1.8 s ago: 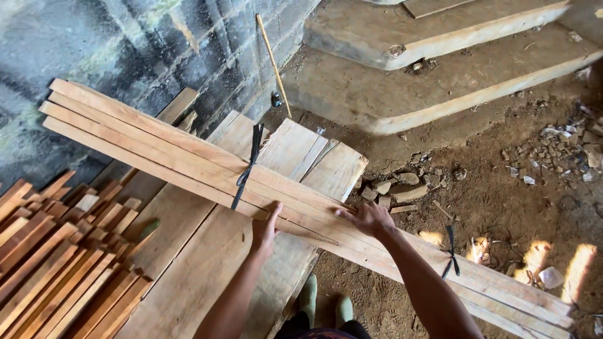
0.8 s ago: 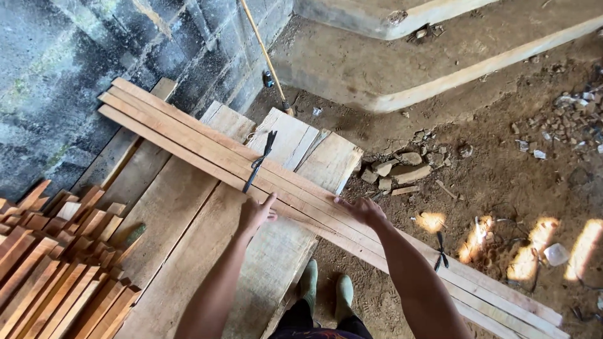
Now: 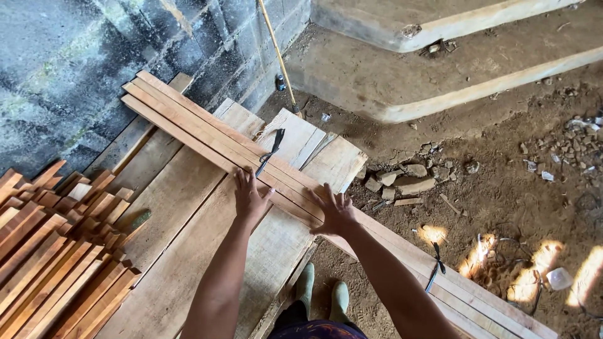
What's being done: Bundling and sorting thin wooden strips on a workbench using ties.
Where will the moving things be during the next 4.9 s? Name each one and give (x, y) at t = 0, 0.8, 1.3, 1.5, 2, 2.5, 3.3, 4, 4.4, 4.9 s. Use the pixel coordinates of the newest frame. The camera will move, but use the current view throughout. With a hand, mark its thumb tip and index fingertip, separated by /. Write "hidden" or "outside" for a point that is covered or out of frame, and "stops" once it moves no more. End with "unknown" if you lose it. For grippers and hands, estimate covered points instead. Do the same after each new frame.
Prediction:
tied bundle of wooden strips: (306, 200) (294, 181) (289, 174) (289, 176) (294, 176) (288, 179) (296, 210) stops
left hand: (274, 189)/(251, 167) (242, 156)/(230, 137) (251, 155)/(238, 131) (251, 158)/(238, 135) (244, 157)/(236, 136) (271, 185)/(263, 160) (273, 228)/(281, 212) (214, 308)/(203, 284) outside outside
right hand: (312, 236)/(309, 188) (258, 192)/(252, 162) (273, 198)/(260, 159) (272, 200)/(260, 160) (274, 197)/(270, 162) (288, 213)/(286, 180) (297, 238)/(294, 213) (263, 279)/(263, 245) (204, 322)/(194, 284) outside

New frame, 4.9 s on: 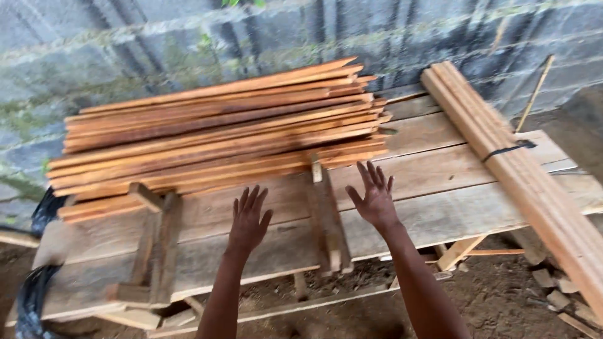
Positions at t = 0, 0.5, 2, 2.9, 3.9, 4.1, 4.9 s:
thin pale wooden strip with a notch: hidden (218, 143) (218, 143) (225, 145) (227, 146) (225, 145) (220, 170)
left hand: (271, 213)/(268, 190) (213, 221)/(204, 201) (197, 180)/(196, 165) (197, 163)/(195, 151) (192, 165)/(187, 152) (189, 161)/(183, 149) (190, 188)/(182, 173)
right hand: (347, 190)/(357, 163) (292, 190)/(299, 163) (268, 152)/(273, 135) (275, 143)/(275, 131) (278, 144)/(278, 130) (279, 141)/(281, 130) (280, 163)/(276, 149)

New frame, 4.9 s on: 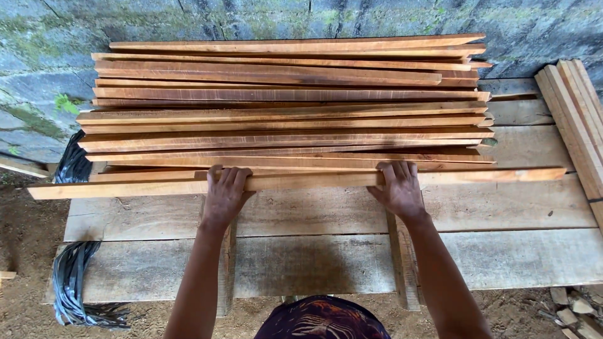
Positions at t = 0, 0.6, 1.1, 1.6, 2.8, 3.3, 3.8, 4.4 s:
thin pale wooden strip with a notch: (301, 182) (311, 203) stops
left hand: (253, 191)/(248, 174) (265, 212)/(265, 198) (268, 213)/(265, 200) (272, 209)/(266, 201) (274, 216)/(264, 201) (267, 212)/(262, 201) (272, 211)/(269, 198) (297, 217)/(301, 196)
right hand: (374, 183)/(378, 167) (364, 209)/(365, 194) (360, 211)/(362, 198) (355, 208)/(360, 200) (353, 215)/(358, 201) (355, 212)/(361, 202) (352, 211)/(354, 198) (315, 213)/(314, 197)

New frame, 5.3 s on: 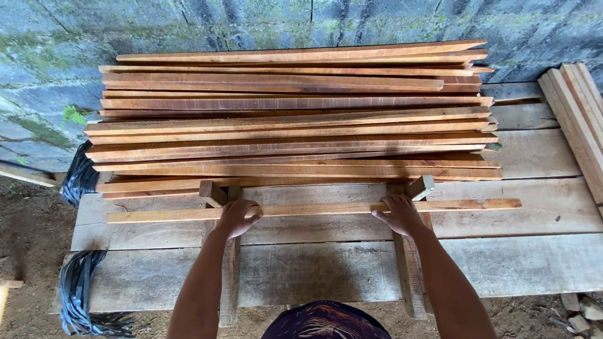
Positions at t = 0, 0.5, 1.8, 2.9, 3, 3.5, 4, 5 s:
thin pale wooden strip with a notch: (315, 209) (315, 209) (312, 210) (320, 183) stops
thin brown wooden strip: (287, 121) (287, 121) (287, 121) (287, 121) (287, 121) (287, 121) (297, 118) (296, 133)
left hand: (261, 217)/(256, 207) (265, 211)/(259, 207) (274, 209)/(269, 207) (258, 122)/(253, 112) (258, 121)/(252, 105) (265, 117)/(255, 101) (267, 116)/(257, 106) (266, 137)/(255, 120)
right hand: (376, 212)/(382, 203) (371, 202)/(381, 204) (364, 199)/(373, 208) (375, 115)/(373, 107) (373, 113)/(371, 99) (363, 112)/(372, 94) (367, 108)/(372, 96) (384, 138)/(388, 122)

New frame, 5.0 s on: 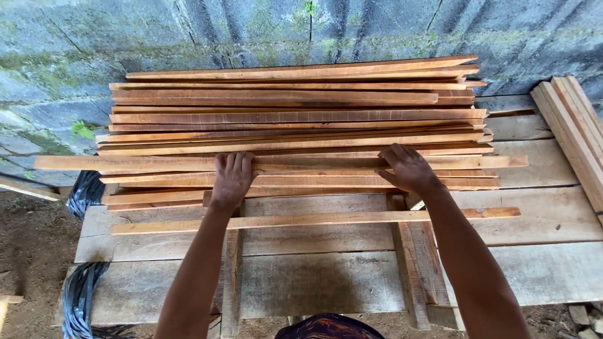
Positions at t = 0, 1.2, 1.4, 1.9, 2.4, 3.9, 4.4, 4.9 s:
thin brown wooden strip: (292, 163) (309, 188) (308, 189) (307, 192) (304, 197) (308, 217) (316, 218) (314, 217)
left hand: (261, 172)/(250, 155) (264, 198)/(252, 185) (267, 197)/(251, 188) (268, 200)/(258, 189) (269, 206)/(257, 191) (264, 230)/(259, 214) (263, 224)/(263, 211) (264, 225)/(265, 212)
right hand: (379, 172)/(383, 156) (376, 197)/(385, 182) (379, 197)/(386, 184) (373, 198)/(381, 185) (372, 207)/(383, 188) (373, 226)/(374, 210) (368, 224)/(372, 209) (368, 223)/(367, 209)

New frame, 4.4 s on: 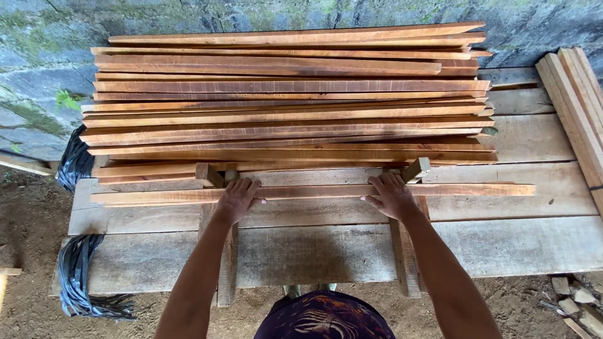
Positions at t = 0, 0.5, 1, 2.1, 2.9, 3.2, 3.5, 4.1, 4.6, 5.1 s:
thin brown wooden strip: (313, 191) (310, 189) (305, 191) (308, 187) (303, 182) (307, 184) stops
left hand: (259, 197)/(258, 184) (260, 199)/(261, 186) (295, 199)/(294, 186) (271, 182)/(260, 190) (297, 174)/(278, 194) (296, 195)/(288, 185) (277, 197)/(272, 185) (269, 180)/(256, 188) (258, 161)/(252, 182) (258, 162)/(254, 178)
right hand: (366, 196)/(370, 181) (365, 195)/(365, 181) (332, 199)/(334, 189) (354, 189)/(362, 185) (319, 182)/(343, 193) (330, 194)/(338, 184) (338, 195)/(346, 181) (358, 186)/(372, 185) (359, 163)/(368, 181) (368, 156)/(375, 170)

